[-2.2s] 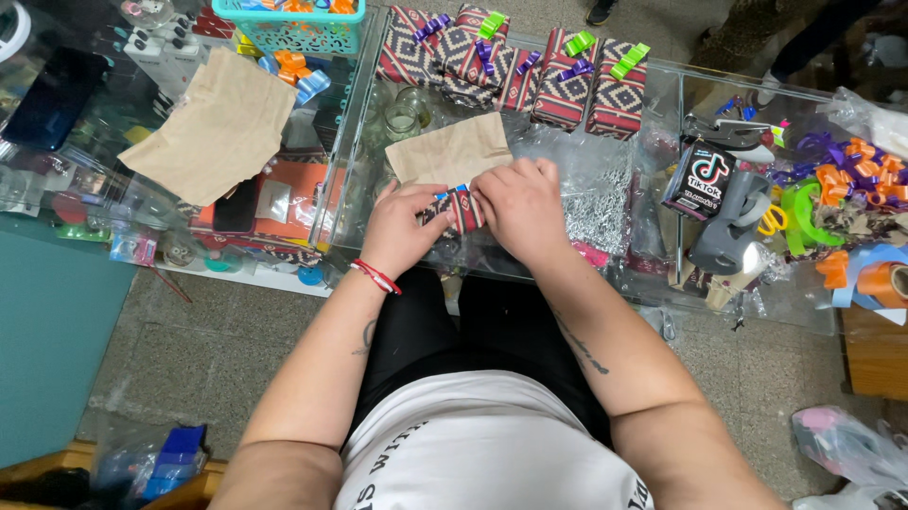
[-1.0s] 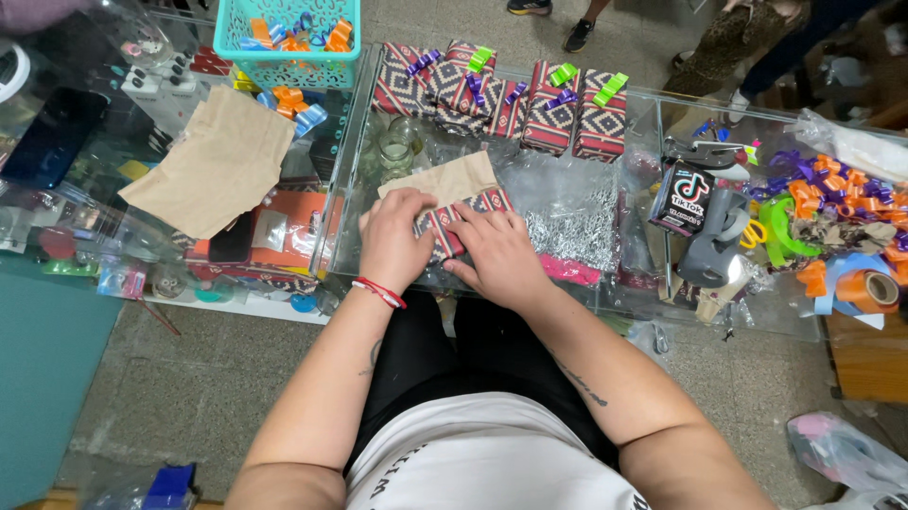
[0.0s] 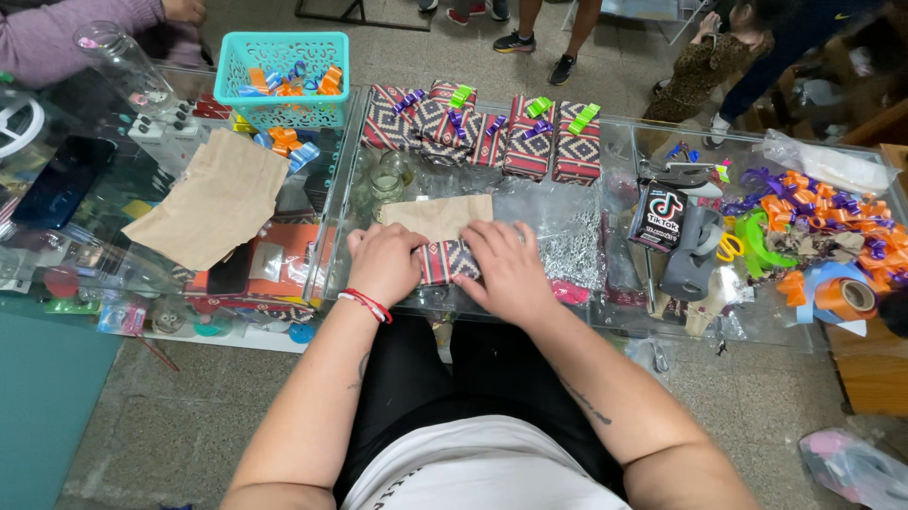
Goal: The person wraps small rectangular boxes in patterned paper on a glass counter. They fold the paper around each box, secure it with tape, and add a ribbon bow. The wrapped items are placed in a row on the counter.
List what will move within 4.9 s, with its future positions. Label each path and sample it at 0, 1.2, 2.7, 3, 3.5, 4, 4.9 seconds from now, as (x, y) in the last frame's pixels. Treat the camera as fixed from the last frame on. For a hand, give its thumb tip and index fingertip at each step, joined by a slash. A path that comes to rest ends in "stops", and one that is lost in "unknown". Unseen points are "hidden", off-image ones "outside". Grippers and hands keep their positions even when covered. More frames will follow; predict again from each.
small box in red patterned wrapping paper: (444, 259) (443, 257) (446, 250) (450, 247) (468, 245) (485, 237) (485, 236)
left hand: (418, 256)/(425, 248) (422, 264)/(423, 271) (427, 282)/(443, 273) (426, 279)/(450, 271) (439, 279)/(462, 270) (455, 272)/(481, 260) (451, 274)/(477, 261)
right hand: (456, 282)/(463, 234) (444, 280)/(452, 263) (458, 278)/(458, 269) (467, 272)/(464, 267) (479, 270)/(474, 263) (652, 291)/(680, 273) (703, 283)/(699, 281)

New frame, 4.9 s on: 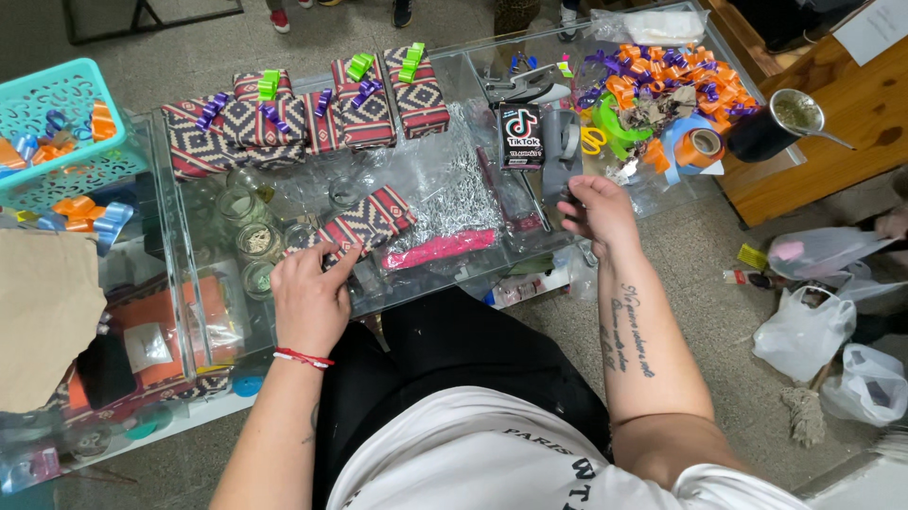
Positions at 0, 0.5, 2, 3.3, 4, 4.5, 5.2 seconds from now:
small box in red patterned wrapping paper: (355, 227) (354, 225) (343, 236) (342, 238) (339, 238) (343, 237) (346, 241)
piece of clear tape: (570, 191) (560, 196) (362, 249) (358, 253) (342, 258) hidden hidden
left hand: (337, 279)/(358, 255) (338, 275)/(358, 252) (331, 271)/(338, 262) (340, 268)/(354, 251) (328, 287)/(332, 263) (365, 289)/(352, 249) (384, 262)/(354, 216)
right hand: (574, 186)/(572, 185) (567, 192)/(566, 192) (370, 248)/(356, 218) (369, 250)/(365, 249) (369, 250)/(357, 253) (392, 260)/(372, 240) (396, 254)/(395, 248)

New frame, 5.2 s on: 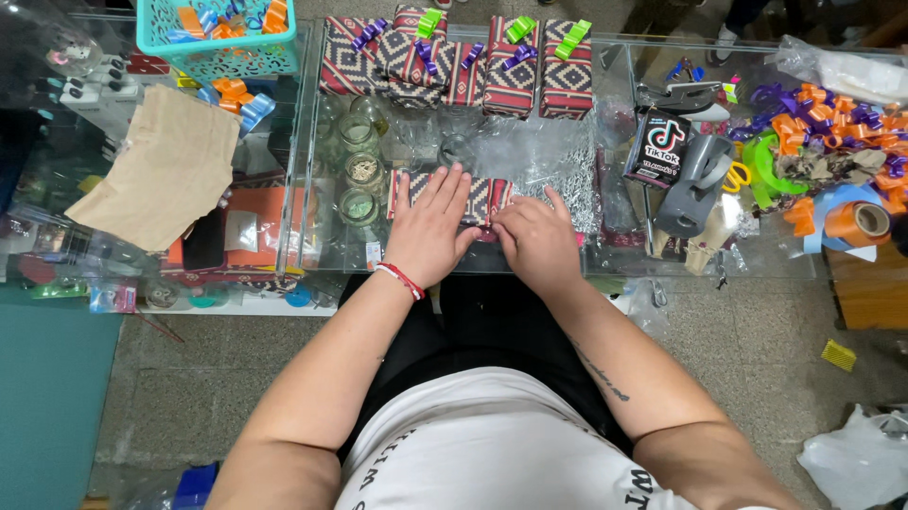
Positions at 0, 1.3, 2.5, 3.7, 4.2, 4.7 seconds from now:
small box in red patterned wrapping paper: (451, 198) (452, 199) (465, 198) (468, 210) (467, 205) (466, 201)
left hand: (480, 230)/(468, 177) (478, 232)/(470, 178) (463, 239)/(471, 229) (463, 250)/(456, 251) (462, 245)/(456, 248) (458, 243)/(457, 247)
right hand: (493, 226)/(494, 221) (499, 190)/(507, 176) (492, 262)/(495, 246) (485, 259)/(488, 257) (490, 243)/(490, 236) (490, 253)/(480, 247)

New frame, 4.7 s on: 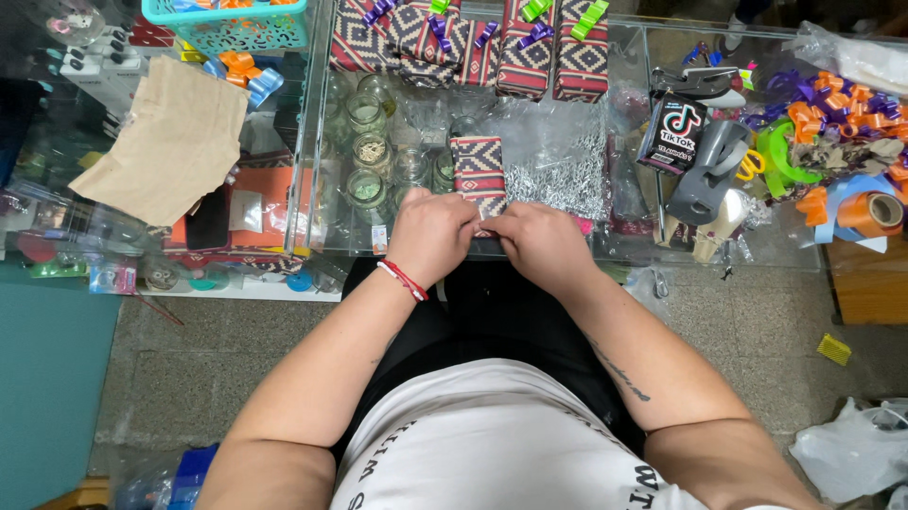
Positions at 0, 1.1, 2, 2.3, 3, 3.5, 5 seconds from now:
small box in red patterned wrapping paper: (480, 184) (474, 173) (469, 173) (453, 169) (470, 176) (477, 183) (481, 190)
left hand: (471, 226)/(470, 230) (474, 229)/(469, 225) (461, 220)/(457, 217) (415, 185)/(419, 182) (470, 207)/(457, 151) (475, 206)/(464, 154) (480, 206)/(477, 162)
right hand: (502, 238)/(492, 231) (487, 217)/(494, 220) (478, 177)/(476, 165) (475, 197)/(473, 165) (492, 203)/(496, 191) (492, 211)/(503, 205) (494, 211)/(499, 210)

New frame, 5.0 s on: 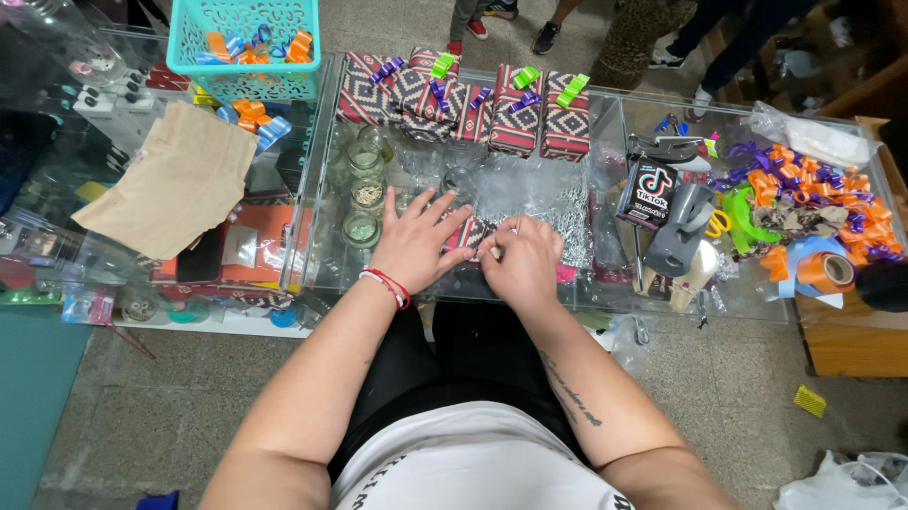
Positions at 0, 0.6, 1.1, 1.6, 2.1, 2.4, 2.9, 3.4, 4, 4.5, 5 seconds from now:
left hand: (472, 252)/(470, 211) (473, 252)/(469, 211) (472, 253)/(468, 211) (472, 257)/(476, 213) (459, 299)/(458, 281) (467, 293)/(460, 289) (461, 271)/(457, 272) (458, 260)/(457, 258) (460, 257)/(463, 254) (462, 253)/(466, 241) (457, 248)/(463, 232)
right hand: (484, 256)/(489, 256) (497, 260)/(502, 259) (493, 235)/(500, 235) (501, 255)/(493, 249) (481, 300)/(489, 288) (481, 295)/(486, 293) (488, 275)/(493, 261) (484, 274)/(480, 271) (481, 257)/(476, 259) (485, 259)/(482, 243) (494, 270)/(502, 248)

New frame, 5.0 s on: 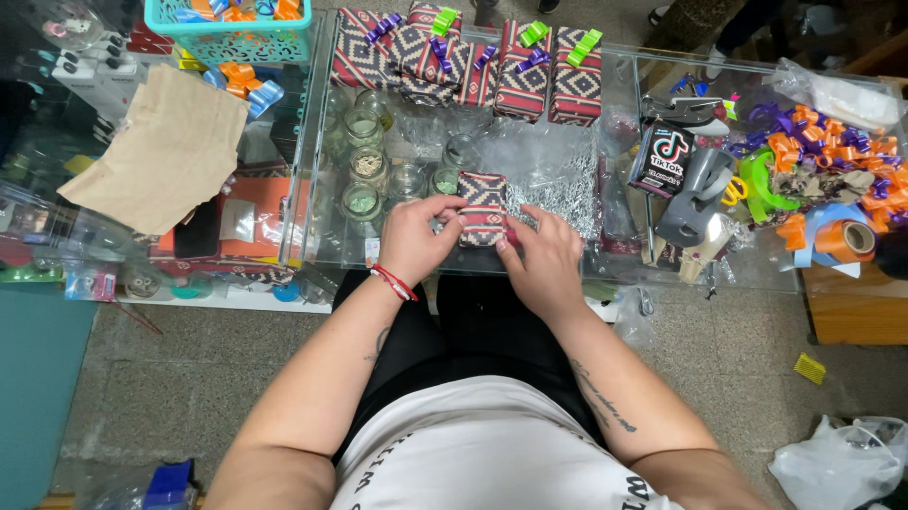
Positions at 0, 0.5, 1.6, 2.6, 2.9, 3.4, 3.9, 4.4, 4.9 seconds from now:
small box in red patterned wrapping paper: (481, 208) (462, 186) (449, 188) (452, 186) (457, 193) (454, 190) (456, 193) (475, 191) (467, 191)
light blue ribbon bow: (264, 96) (264, 96) hidden (422, 129) (457, 174) (459, 159) (456, 171) (456, 165) (456, 160)
left hand: (461, 221)/(467, 205) (430, 201)/(427, 177) (258, 93)/(266, 91) (417, 133)/(418, 109) (445, 175)/(465, 171) (447, 189)/(455, 198) (457, 182)/(464, 162) (469, 184)/(470, 162) (448, 173)/(458, 142)
right hand: (499, 244)/(507, 221) (484, 216)/(480, 191) (464, 231)/(447, 212) (457, 234)/(444, 214) (458, 232)/(447, 215) (478, 196)/(470, 157) (473, 188)/(459, 164) (472, 186)/(472, 164) (472, 185)/(468, 161)

